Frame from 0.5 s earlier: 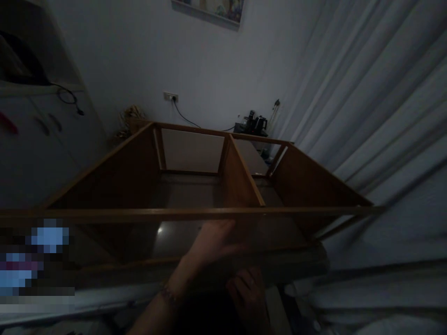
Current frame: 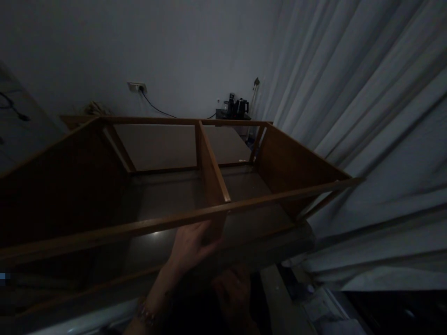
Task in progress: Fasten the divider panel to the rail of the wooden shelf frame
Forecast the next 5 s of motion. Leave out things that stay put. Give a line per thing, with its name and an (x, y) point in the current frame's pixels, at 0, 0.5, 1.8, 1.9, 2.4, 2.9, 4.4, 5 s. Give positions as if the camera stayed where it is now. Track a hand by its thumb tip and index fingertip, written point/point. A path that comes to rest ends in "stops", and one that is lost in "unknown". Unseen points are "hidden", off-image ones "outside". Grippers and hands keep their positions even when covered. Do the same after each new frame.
left hand: (219, 237)/(212, 230) (215, 238)/(204, 241) (214, 237)/(204, 236) stops
right hand: (221, 279)/(215, 288) (212, 286)/(210, 288) (205, 291)/(205, 284) (207, 292)/(209, 284) (220, 274)/(224, 286) (216, 283)/(215, 276) (220, 274)/(214, 273) (217, 279)/(221, 273)

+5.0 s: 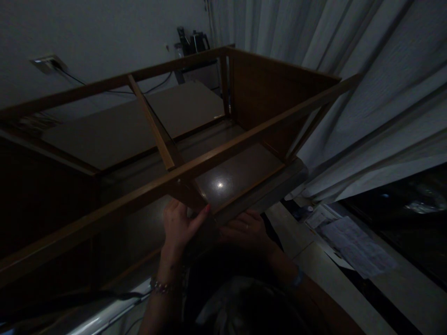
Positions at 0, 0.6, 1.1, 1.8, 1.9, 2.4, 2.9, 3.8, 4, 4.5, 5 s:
right hand: (219, 238)/(221, 232) (217, 236)/(224, 239) (218, 244)/(215, 240) (218, 245)/(218, 240) (215, 245)/(218, 242) (227, 232)/(220, 226) (221, 242)/(221, 237) (216, 242)/(209, 237) (218, 246)/(208, 238) (218, 244)/(215, 238) (221, 235)/(212, 227)

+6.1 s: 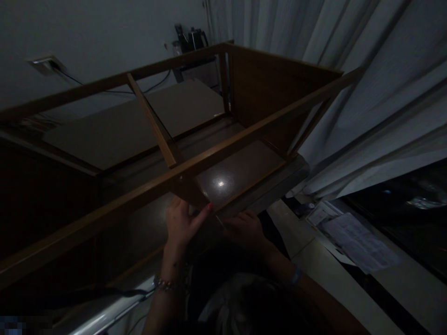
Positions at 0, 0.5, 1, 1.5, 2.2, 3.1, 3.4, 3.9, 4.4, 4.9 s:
right hand: (221, 231)/(224, 225) (220, 229)/(228, 236) (217, 238)/(225, 233) (222, 242)/(217, 235) (219, 238)/(217, 236) (224, 233)/(228, 231) (221, 229)/(231, 236) (219, 234)/(221, 229) (226, 237)/(217, 231) (219, 239)/(216, 234)

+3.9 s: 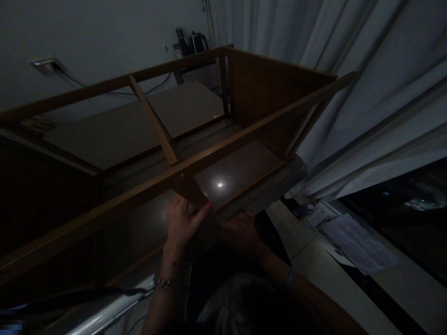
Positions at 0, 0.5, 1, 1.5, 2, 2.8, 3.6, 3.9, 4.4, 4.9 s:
right hand: (218, 234)/(220, 229) (225, 237)/(216, 231) (218, 239)/(215, 234) (227, 229)/(220, 224) (227, 227)/(226, 222) (227, 223)/(227, 222) (223, 230)/(215, 228) (221, 234)/(209, 227) (219, 233)/(210, 235) (221, 236)/(218, 228)

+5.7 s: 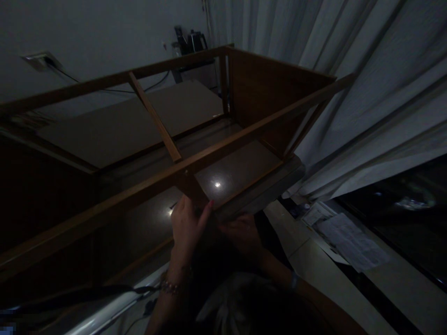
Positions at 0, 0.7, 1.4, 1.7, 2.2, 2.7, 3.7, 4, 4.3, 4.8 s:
right hand: (227, 232)/(218, 229) (227, 230)/(217, 225) (222, 230)/(216, 227) (223, 227)/(217, 219) (223, 235)/(214, 234) (229, 234)/(218, 232) (226, 233)/(214, 231) (222, 239)/(213, 235) (223, 236)/(213, 235) (223, 235)/(212, 228)

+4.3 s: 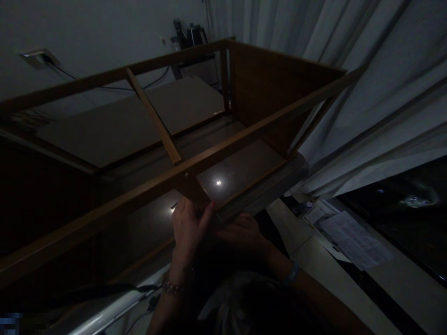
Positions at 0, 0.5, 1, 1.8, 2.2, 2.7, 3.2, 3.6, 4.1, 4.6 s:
right hand: (225, 237)/(215, 235) (225, 236)/(213, 229) (231, 229)/(222, 225) (226, 230)/(231, 230) (222, 229)/(226, 235) (224, 238)/(220, 236) (226, 236)/(221, 232) (219, 238)/(218, 236) (228, 227)/(220, 223) (224, 231)/(230, 230)

